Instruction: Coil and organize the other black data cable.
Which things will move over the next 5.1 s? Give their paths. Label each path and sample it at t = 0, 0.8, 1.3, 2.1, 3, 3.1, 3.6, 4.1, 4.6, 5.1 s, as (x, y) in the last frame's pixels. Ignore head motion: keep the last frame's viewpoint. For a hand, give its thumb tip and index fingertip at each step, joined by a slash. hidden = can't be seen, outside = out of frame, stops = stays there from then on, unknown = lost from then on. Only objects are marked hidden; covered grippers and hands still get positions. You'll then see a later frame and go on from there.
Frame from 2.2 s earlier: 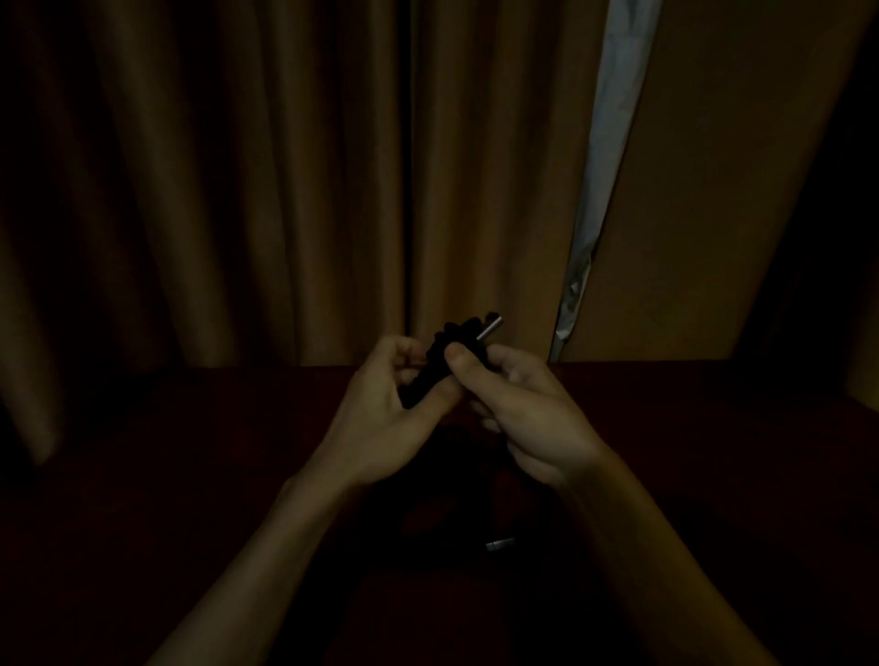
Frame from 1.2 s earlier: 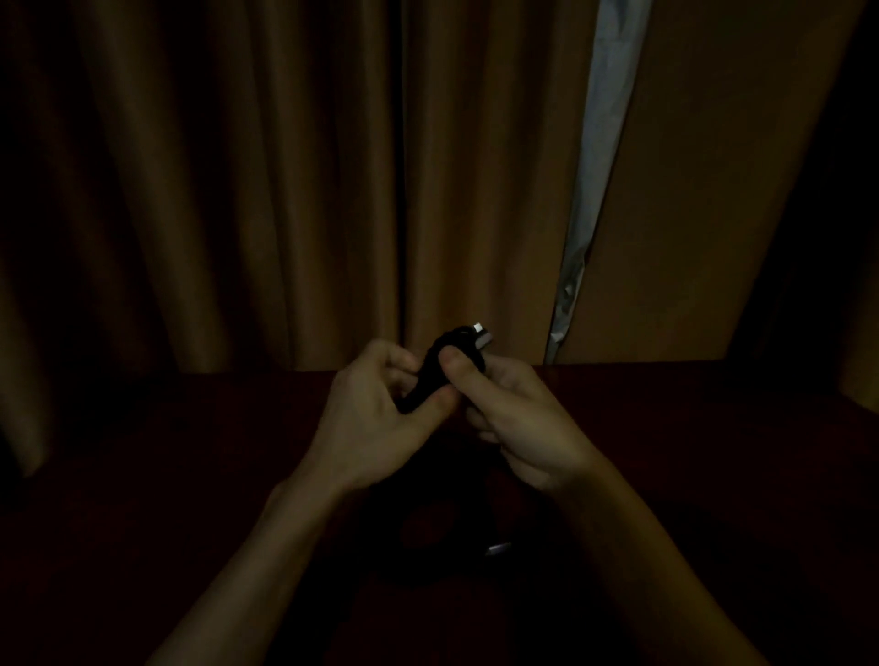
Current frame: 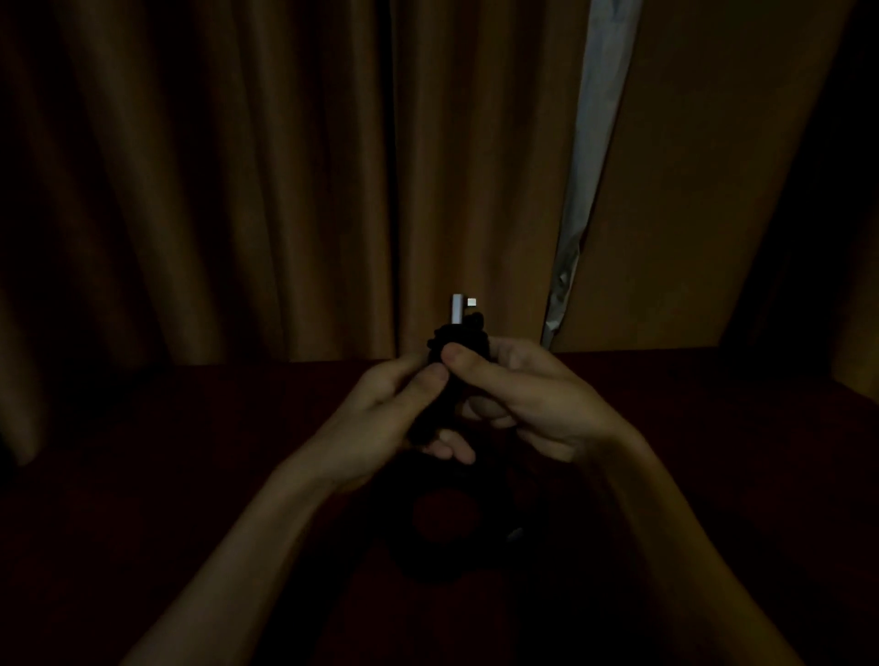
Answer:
black data cable: (455, 353) (449, 345) (409, 332) (404, 324) (442, 333) (439, 339) (432, 347) (438, 345) (436, 360) (432, 346)
left hand: (446, 367)/(472, 362) (435, 355)/(455, 349) (431, 353)/(392, 311) (421, 343)/(392, 298) (455, 378)/(432, 302) (453, 372)/(434, 312) (419, 322)/(471, 349) (455, 370)/(442, 313) (422, 344)/(460, 374) (455, 369)/(431, 313)
right hand: (450, 351)/(435, 371) (461, 329)/(432, 340) (425, 342)/(412, 333) (440, 326)/(422, 349) (451, 327)/(442, 339) (443, 327)/(442, 349) (449, 340)/(424, 337) (440, 326)/(437, 335) (455, 346)/(431, 340) (436, 326)/(442, 353)

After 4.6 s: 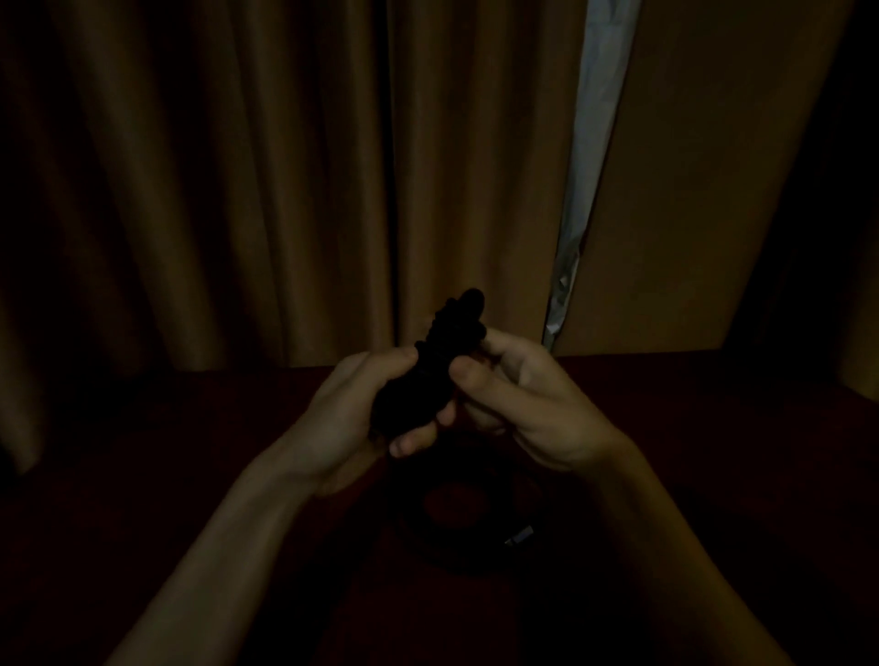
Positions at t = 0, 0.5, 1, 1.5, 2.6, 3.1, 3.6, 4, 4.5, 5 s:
black data cable: (431, 367) (428, 353) (426, 373) (439, 358) (429, 355) (440, 356) (437, 352) (419, 339) (425, 379) (429, 361)
left hand: (417, 351)/(456, 381) (451, 376)/(427, 319) (427, 349)/(465, 370) (460, 390)/(453, 332) (461, 383)/(437, 320) (430, 344)/(460, 363) (458, 385)/(443, 312) (419, 347)/(433, 333) (421, 362)/(453, 393) (449, 384)/(450, 338)
right hand: (450, 353)/(427, 346) (431, 333)/(438, 360) (433, 370)/(428, 345) (443, 333)/(441, 350) (442, 333)/(454, 369) (456, 363)/(435, 345) (454, 330)/(441, 347) (452, 357)/(449, 374) (447, 379)/(430, 352) (442, 334)/(441, 354)

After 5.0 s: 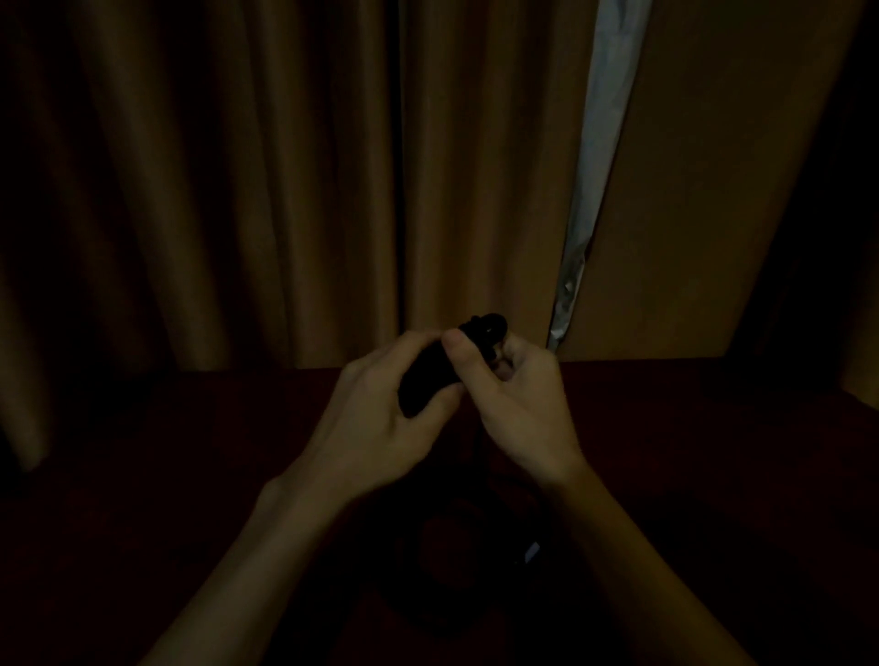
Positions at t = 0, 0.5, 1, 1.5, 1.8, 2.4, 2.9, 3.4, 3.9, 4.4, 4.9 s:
black data cable: (439, 364) (430, 386) (451, 367) (446, 378) (448, 370) (414, 342) (461, 369) (425, 351) (436, 372) stops
left hand: (459, 386)/(461, 342) (423, 354)/(468, 379) (474, 395)/(459, 335) (436, 365)/(468, 381) (461, 399)/(462, 352) (416, 342)/(425, 335) (439, 348)/(450, 335) (444, 356)/(440, 329) (430, 340)/(480, 361) (469, 381)/(452, 322) (423, 343)/(463, 372)
right hand: (454, 337)/(451, 357) (439, 387)/(424, 353) (462, 334)/(451, 359) (455, 374)/(438, 340) (454, 367)/(448, 364) (450, 344)/(420, 349) (451, 358)/(443, 368) (444, 350)/(416, 358) (459, 375)/(444, 381) (451, 341)/(487, 374) (456, 359)/(440, 337)

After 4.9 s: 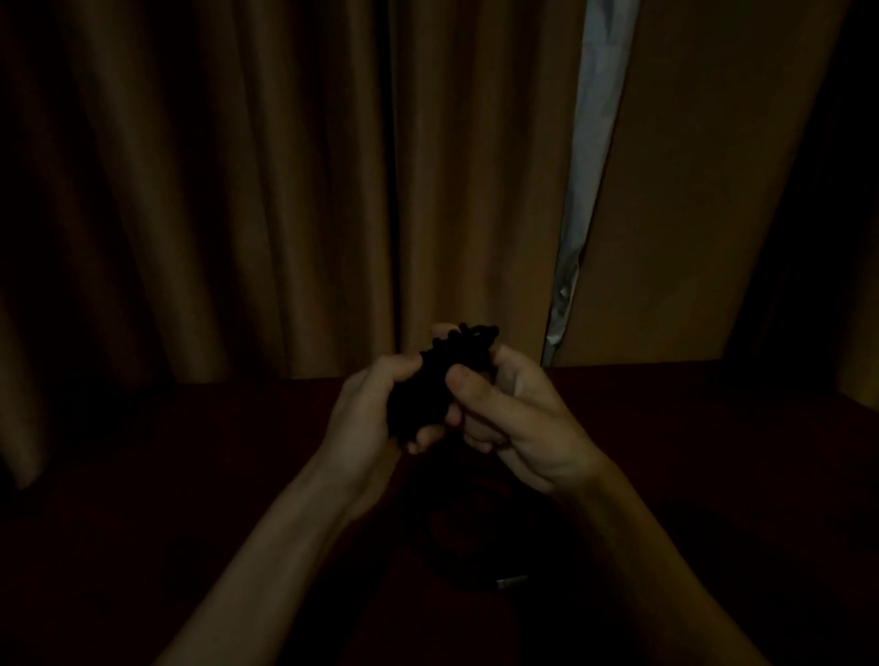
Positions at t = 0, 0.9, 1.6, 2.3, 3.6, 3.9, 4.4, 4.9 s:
black data cable: (434, 379) (424, 350) (450, 394) (437, 398) (448, 378) (454, 365) (421, 367) (435, 393)
left hand: (416, 355)/(457, 383) (421, 354)/(435, 342) (476, 421)/(463, 357) (431, 372)/(466, 401) (439, 366)/(461, 372) (448, 373)/(435, 341) (433, 375)/(440, 351) (429, 376)/(452, 411)
right hand: (448, 371)/(433, 348) (443, 378)/(424, 360) (451, 353)/(452, 395) (440, 393)/(421, 382) (447, 421)/(444, 326) (457, 379)/(458, 367) (438, 379)/(432, 377) (437, 400)/(426, 362)

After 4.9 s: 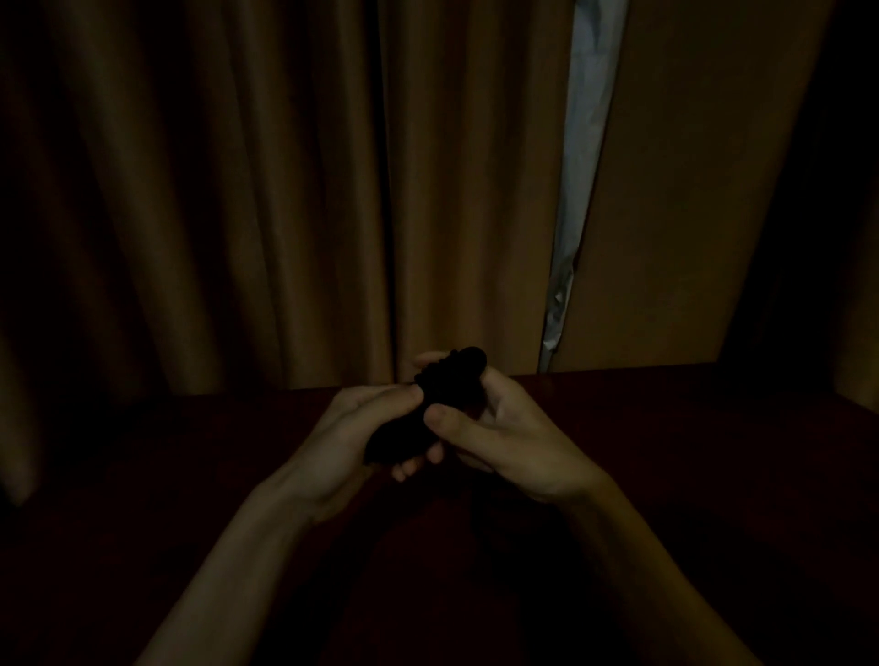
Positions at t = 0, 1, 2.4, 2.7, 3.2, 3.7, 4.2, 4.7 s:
black data cable: (429, 404) (432, 381) (431, 389) (438, 378) (417, 366) (439, 384) (422, 366) (437, 402)
left hand: (421, 387)/(446, 421) (422, 377)/(437, 376) (425, 365)/(454, 387) (459, 413)/(442, 346) (398, 349)/(431, 359) (448, 403)/(455, 353) (437, 374)/(440, 357) (431, 366)/(477, 390)
right hand: (430, 411)/(419, 372) (444, 374)/(434, 374) (450, 383)/(432, 375) (455, 352)/(451, 376) (432, 365)/(429, 372) (443, 366)/(449, 409) (443, 370)/(444, 411) (450, 380)/(432, 379)

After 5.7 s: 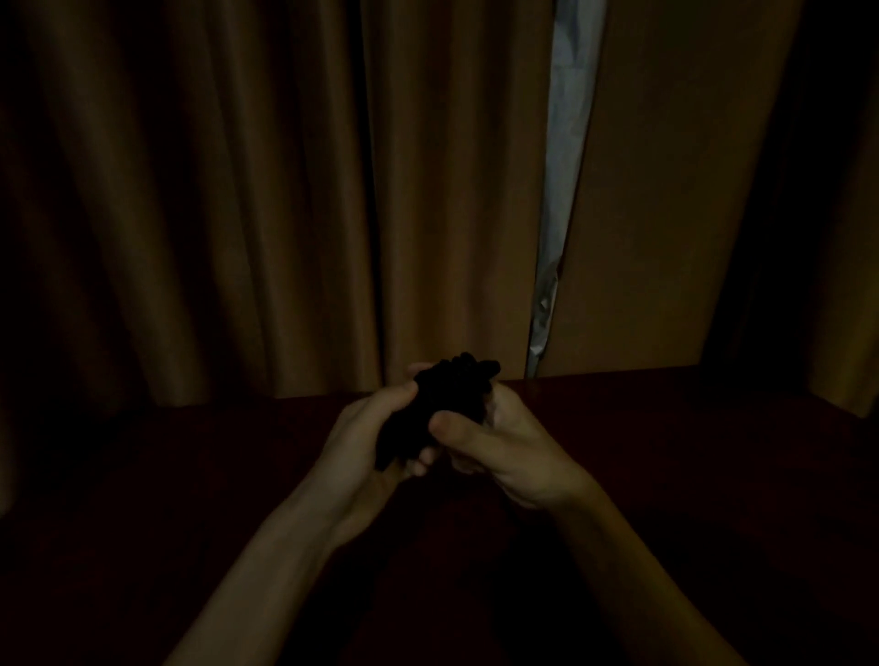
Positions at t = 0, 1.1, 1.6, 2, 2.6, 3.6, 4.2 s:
black data cable: (434, 405) (441, 395) (428, 394) (415, 391) (423, 391) (425, 401) (420, 398)
left hand: (425, 380)/(456, 397) (413, 386)/(449, 391) (410, 414)/(414, 357) (431, 408)/(433, 366) (390, 372)/(426, 398) (402, 379)/(442, 398) (404, 377)/(429, 388)
right hand: (428, 416)/(413, 397) (428, 411)/(419, 422) (420, 402)/(408, 400) (431, 375)/(442, 432) (416, 398)/(402, 401) (417, 404)/(404, 410) (409, 420)/(422, 370)

